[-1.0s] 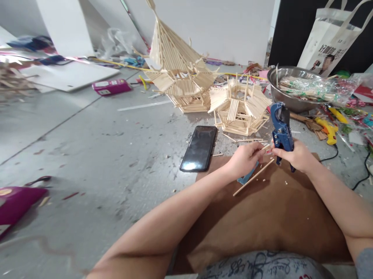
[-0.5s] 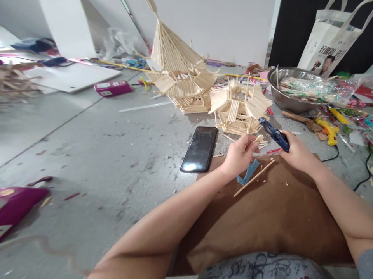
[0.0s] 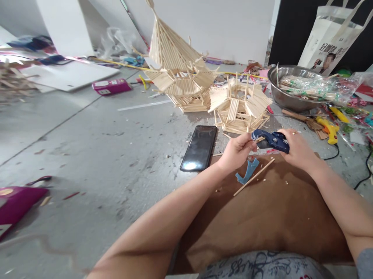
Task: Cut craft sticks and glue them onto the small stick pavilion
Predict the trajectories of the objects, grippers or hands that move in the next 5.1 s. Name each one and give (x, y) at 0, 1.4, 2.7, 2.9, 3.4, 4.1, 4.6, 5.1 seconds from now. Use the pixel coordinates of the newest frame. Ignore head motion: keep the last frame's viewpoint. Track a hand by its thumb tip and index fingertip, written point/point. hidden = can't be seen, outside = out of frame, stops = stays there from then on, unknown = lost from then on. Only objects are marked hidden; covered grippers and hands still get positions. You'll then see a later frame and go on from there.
right hand: (280, 149)/(275, 134) (280, 147)/(278, 131) (275, 153)/(274, 138) (276, 153)/(274, 139) (275, 152)/(279, 143) (280, 147)/(277, 135) stops

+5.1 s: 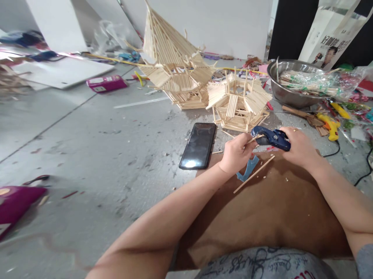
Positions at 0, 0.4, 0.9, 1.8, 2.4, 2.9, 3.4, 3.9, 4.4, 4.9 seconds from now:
blue pipe cutter: (273, 137) (272, 137) (272, 137) (272, 137) (272, 138) (276, 133) (275, 135) (276, 136) (277, 134) (285, 127)
bunch of short wooden sticks: (255, 138) (255, 138) (255, 138) (255, 138) (253, 141) (255, 137) (258, 139) (263, 146) (264, 150) (263, 145)
left hand: (254, 141)/(250, 147) (254, 142)/(248, 150) (255, 142)/(247, 151) (253, 143)/(248, 150) (256, 143)/(251, 150) (260, 140)/(257, 147) (263, 143)/(260, 150) (269, 151)/(266, 159) (269, 153)/(263, 163) (262, 148)/(257, 157)
right hand: (278, 147)/(276, 132) (278, 147)/(277, 132) (277, 147)/(277, 132) (278, 147)/(278, 131) (276, 147)/(280, 135) (279, 145)/(276, 133) (278, 145)/(278, 139) (270, 155)/(271, 149) (270, 151)/(270, 146) (273, 136)/(275, 135)

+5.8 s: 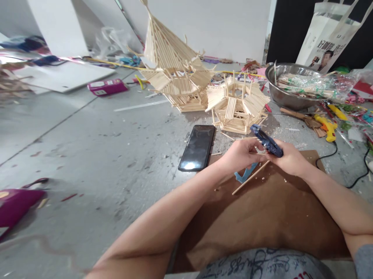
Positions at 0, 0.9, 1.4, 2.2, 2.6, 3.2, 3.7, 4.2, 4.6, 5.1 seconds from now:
blue pipe cutter: (268, 141) (268, 142) (269, 142) (284, 131) (270, 138) (284, 131) (281, 127) (268, 136) stops
bunch of short wooden sticks: (261, 152) (259, 149) (259, 148) (262, 156) (263, 165) (266, 158) (262, 147) (252, 133) (247, 135) (244, 137)
left hand: (268, 158)/(263, 152) (261, 141)/(258, 145) (263, 143)/(259, 147) (270, 154)/(267, 159) (266, 162)/(264, 169) (270, 159)/(270, 166) (263, 149)/(264, 157) (251, 140)/(254, 142) (251, 139)/(250, 145) (253, 141)/(251, 147)
right hand: (267, 155)/(265, 150) (262, 162)/(265, 141) (262, 162)/(264, 142) (268, 151)/(269, 146) (264, 158)/(267, 153) (268, 149)/(272, 145) (271, 145)/(274, 140) (272, 150)/(273, 135) (272, 149)/(272, 137) (272, 150)/(273, 139)

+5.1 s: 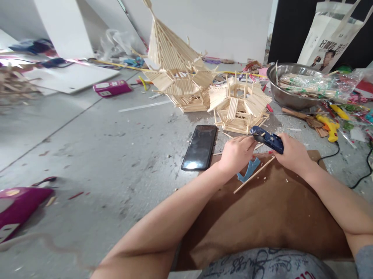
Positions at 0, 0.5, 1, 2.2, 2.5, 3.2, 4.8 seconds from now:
blue pipe cutter: (268, 139) (268, 140) (267, 140) (267, 140) (266, 140) (277, 130) (275, 131)
bunch of short wooden sticks: (246, 137) (248, 139) (250, 140) (249, 139) (249, 139) (254, 148) (264, 155)
long wooden stick: (254, 175) (254, 175) (254, 175) (254, 175) (254, 175) (254, 175) (268, 153)
left hand: (255, 141)/(253, 147) (256, 143)/(256, 145) (255, 144)/(256, 146) (255, 144)/(255, 146) (254, 144)/(255, 147) (258, 146)/(256, 154) (268, 156)/(263, 162)
right hand: (273, 150)/(275, 139) (273, 150)/(278, 143) (274, 150)/(277, 145) (273, 149)/(276, 144) (272, 149)/(276, 144) (280, 139)/(283, 128) (269, 148)/(266, 147)

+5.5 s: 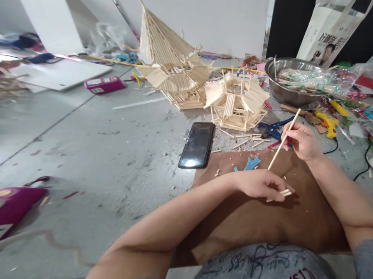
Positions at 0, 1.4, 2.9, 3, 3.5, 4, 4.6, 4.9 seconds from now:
bunch of short wooden sticks: (282, 194) (264, 149) (267, 156) (267, 156) (267, 153) (269, 155) (269, 153) (264, 148)
long wooden stick: (284, 139) (280, 145) (275, 136) (275, 135) (273, 136) (277, 136) (278, 133) (268, 125)
light blue plastic piece: (249, 164) (237, 166) stops
left hand: (281, 200)/(279, 202) (269, 152)/(267, 154) (268, 162)/(268, 161) (269, 162)/(267, 161) (272, 162)/(268, 163) (271, 162)/(270, 163) (271, 159)/(272, 160) (267, 151)/(266, 156)
right hand: (285, 133)/(285, 133) (281, 141)/(278, 143) (268, 154)/(268, 153) (267, 157)/(267, 153) (266, 159)/(270, 157) (267, 158)/(268, 156) (267, 156)/(269, 153) (281, 137)/(283, 132)

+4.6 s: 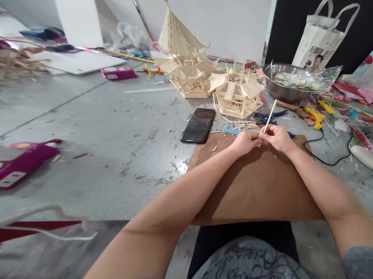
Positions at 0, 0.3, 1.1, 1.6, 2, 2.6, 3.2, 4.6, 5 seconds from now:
blue pipe cutter: (266, 119) (266, 119) (273, 109) (279, 100) (302, 93) (332, 82) (336, 28) (314, 26) (329, 73)
bunch of short wooden sticks: (261, 137) (256, 132) (251, 123) (249, 123) (259, 132) (262, 127) (319, 184) (280, 125) (260, 120)
long wooden stick: (269, 119) (261, 113) (251, 101) (251, 101) (266, 113) (262, 103) (339, 160) (290, 104) (260, 99)
left hand: (263, 142)/(264, 144) (259, 134)/(258, 140) (256, 125)/(254, 131) (253, 125)/(252, 129) (264, 136)/(264, 140) (270, 129)/(269, 134) (333, 198)/(329, 203) (286, 128)/(286, 134) (265, 120)/(266, 125)
right hand: (258, 137)/(260, 136) (272, 124)/(274, 121) unknown

